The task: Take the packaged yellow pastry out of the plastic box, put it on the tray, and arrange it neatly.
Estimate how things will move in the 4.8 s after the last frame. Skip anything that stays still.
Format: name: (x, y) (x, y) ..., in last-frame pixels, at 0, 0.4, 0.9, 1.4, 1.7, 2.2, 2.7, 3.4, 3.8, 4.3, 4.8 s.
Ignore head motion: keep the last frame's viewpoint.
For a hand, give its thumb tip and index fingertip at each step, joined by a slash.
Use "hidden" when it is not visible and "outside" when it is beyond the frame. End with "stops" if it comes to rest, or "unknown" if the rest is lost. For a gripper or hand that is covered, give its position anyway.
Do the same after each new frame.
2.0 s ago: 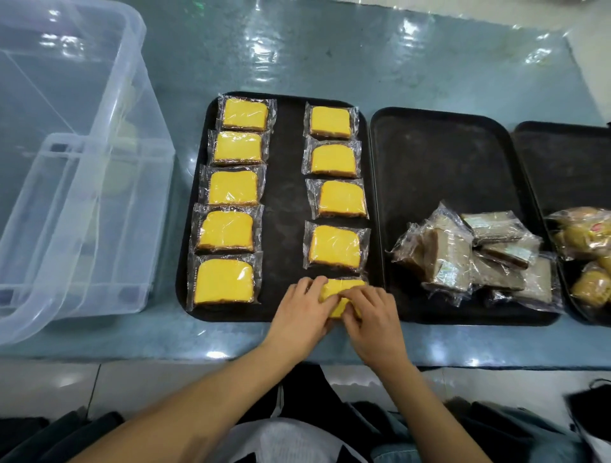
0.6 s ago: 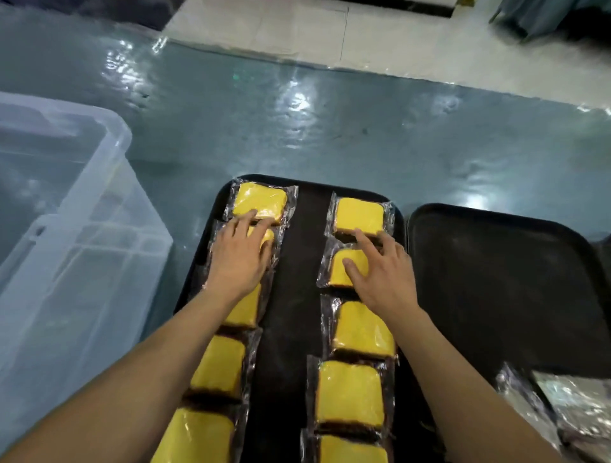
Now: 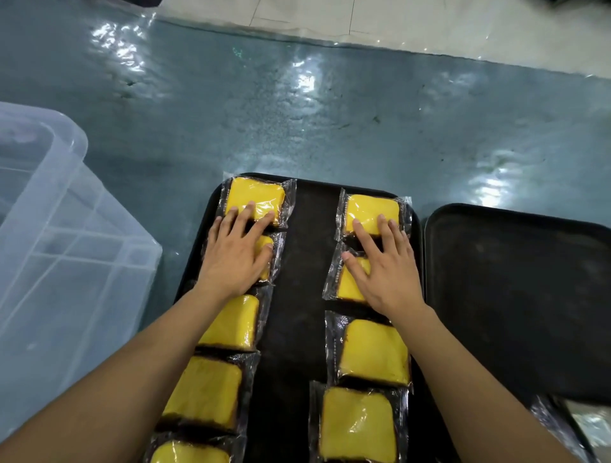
packaged yellow pastry: (357, 279) (357, 279) (376, 276) (376, 273) (374, 270) (364, 270) (366, 271) (377, 275) stops
packaged yellow pastry: (374, 351) (374, 351) (374, 351) (374, 351) (374, 351) (374, 351) (374, 351) (377, 345) (377, 337) (367, 330) (376, 340)
packaged yellow pastry: (232, 323) (232, 323) (232, 323) (232, 323) (232, 323) (232, 323) (232, 323) (225, 315) (230, 310) (233, 307) (226, 311)
left hand: (268, 242)/(269, 211) (269, 243)/(268, 216) (258, 288)/(258, 253) (260, 287)/(260, 248) (262, 285)/(260, 246) (265, 274)/(269, 242) (265, 277)/(268, 243) (244, 370)/(246, 328) (233, 335)/(255, 296) (237, 308)/(261, 271) (210, 431)/(218, 386)
right hand: (348, 252)/(359, 218) (352, 250)/(365, 218) (343, 306)/(355, 267) (340, 303)/(356, 261) (339, 300)/(357, 257) (355, 250)/(356, 216) (354, 260)/(370, 225) (347, 391)/(356, 348) (359, 372)/(363, 331) (368, 321)/(372, 287) (341, 447)/(339, 408)

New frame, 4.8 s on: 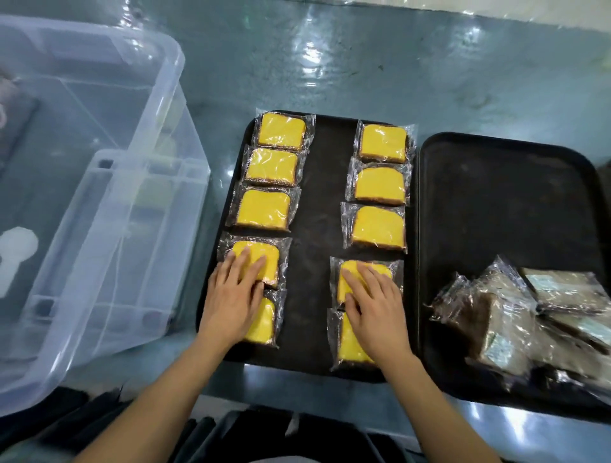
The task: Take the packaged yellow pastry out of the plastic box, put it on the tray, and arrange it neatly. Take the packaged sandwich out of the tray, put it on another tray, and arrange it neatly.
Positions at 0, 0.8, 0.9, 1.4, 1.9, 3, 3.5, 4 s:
packaged brown sandwich: (506, 329) (506, 329) (506, 329) (506, 329) (506, 329) (538, 301) (511, 268) (549, 205)
left hand: (258, 283)/(260, 258) (260, 287)/(262, 257) (258, 286)/(260, 256) (270, 299)/(272, 265) (300, 300)/(304, 275) (565, 336)/(567, 315) (505, 279)/(503, 259) (552, 227)/(540, 207)
right hand: (352, 295)/(350, 272) (349, 305)/(361, 272) (350, 304)/(362, 271) (349, 303)/(360, 270) (379, 306)/(393, 270) (568, 342)/(575, 310) (569, 282)/(586, 258) (590, 215)/(591, 200)

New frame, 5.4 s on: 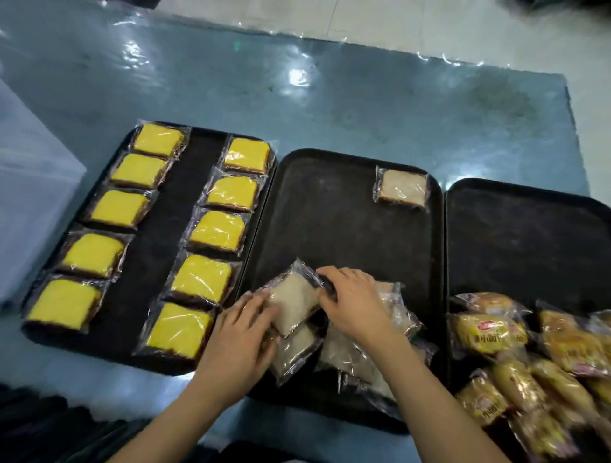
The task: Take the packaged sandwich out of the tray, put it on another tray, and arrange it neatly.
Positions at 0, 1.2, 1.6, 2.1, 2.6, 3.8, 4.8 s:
packaged brown sandwich: (291, 301) (314, 199) (318, 167) stops
packaged brown sandwich: (294, 349) (294, 349) (294, 349) (286, 335) (274, 311) (370, 238) (407, 231)
packaged brown sandwich: (385, 298) (385, 298) (385, 298) (385, 298) (385, 298) (385, 298) (359, 287)
left hand: (274, 337)/(278, 310) (310, 242)/(307, 216) (311, 204)/(308, 187) (253, 341)/(266, 320) (258, 337)/(256, 300) (356, 258)/(355, 239) (337, 318)/(349, 288)
right hand: (321, 289)/(317, 271) (324, 238)/(329, 209) (325, 206)/(330, 179) (310, 295)/(302, 264) (284, 331)/(301, 328) (370, 258)/(376, 240) (392, 279)/(385, 290)

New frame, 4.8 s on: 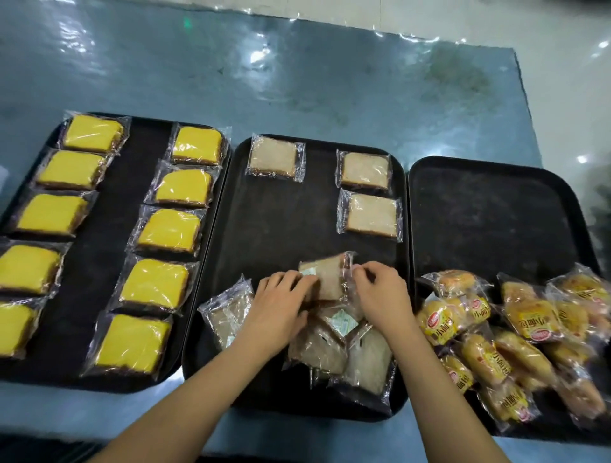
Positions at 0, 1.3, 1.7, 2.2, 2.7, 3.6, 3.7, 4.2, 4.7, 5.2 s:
packaged brown sandwich: (324, 277) (262, 234) (266, 239) (266, 194) stops
packaged brown sandwich: (230, 317) (230, 317) (230, 317) (230, 317) (238, 327) (241, 306) (241, 306) (243, 283) (253, 241) (253, 243)
packaged brown sandwich: (341, 321) (341, 321) (341, 321) (341, 321) (341, 321) (341, 321) (341, 321) (341, 321) (341, 321) (338, 300)
left hand: (304, 312)/(314, 279) (263, 275)/(270, 254) (250, 260)/(251, 240) (255, 227)/(251, 203) (219, 352)/(228, 322) (201, 361)/(213, 328) (215, 360)/(223, 327) (231, 303)/(238, 280) (250, 287)/(248, 263) (322, 335)/(328, 296)
right hand: (356, 266)/(351, 278) (293, 260)/(282, 232) (280, 269)/(274, 256) (278, 232)/(273, 202) (260, 312)/(265, 305) (271, 337)/(269, 319) (269, 323)/(264, 298) (238, 330)/(239, 330) (266, 279)/(264, 252) (367, 316)/(361, 284)

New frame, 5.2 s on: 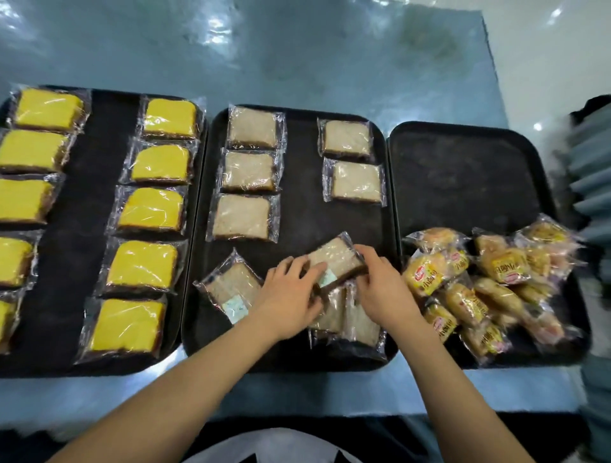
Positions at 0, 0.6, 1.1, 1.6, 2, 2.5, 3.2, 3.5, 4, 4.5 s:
packaged brown sandwich: (334, 262) (307, 292) (306, 291) (358, 226) stops
packaged brown sandwich: (234, 289) (234, 289) (234, 289) (234, 289) (234, 289) (234, 289) (197, 292) (198, 280) (239, 269) (238, 271)
packaged brown sandwich: (328, 311) (328, 311) (328, 311) (328, 311) (328, 311) (328, 311) (328, 311) (328, 311) (295, 313) (301, 308)
left hand: (320, 298)/(322, 261) (292, 276)/(278, 272) (283, 305)/(278, 283) (337, 253)/(330, 219) (324, 269)/(325, 242) (227, 362)/(218, 326) (182, 314)/(153, 284) (195, 330)/(190, 296) (229, 305)/(226, 272) (291, 357)/(288, 307)
right hand: (361, 276)/(353, 247) (337, 263)/(341, 264) (336, 293)/(336, 273) (364, 244)/(372, 224) (353, 253)/(357, 234) (260, 307)/(270, 294) (234, 315)/(229, 288) (228, 325)/(222, 290) (313, 295)/(316, 274) (320, 316)/(327, 307)

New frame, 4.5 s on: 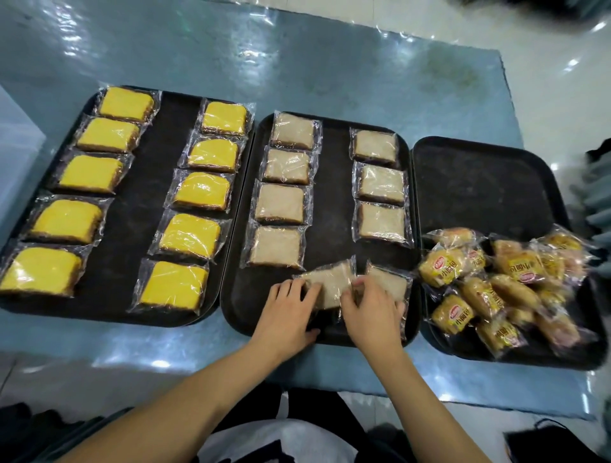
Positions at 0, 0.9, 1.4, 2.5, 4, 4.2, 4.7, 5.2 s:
packaged brown sandwich: (328, 284) (315, 302) (295, 298) (265, 293) stops
packaged brown sandwich: (390, 286) (390, 286) (390, 286) (383, 295) (379, 278) (386, 280) (386, 261) (386, 262)
packaged brown sandwich: hidden (358, 296) (358, 296) (358, 296) (358, 296) (358, 296) (358, 296) (368, 303)
left hand: (316, 330)/(317, 284) (288, 300)/(283, 295) (276, 289)/(285, 288) (343, 319)/(356, 290) (359, 330)/(368, 281) (362, 326)/(372, 290) (355, 287)/(372, 262) (345, 350)/(351, 312)
right hand: (347, 291)/(353, 286) (346, 291)/(347, 302) (301, 289)/(304, 298) (378, 318)/(399, 301) (387, 325)/(388, 295) (414, 302)/(414, 266) (402, 300)/(407, 273) (379, 328)/(389, 296)

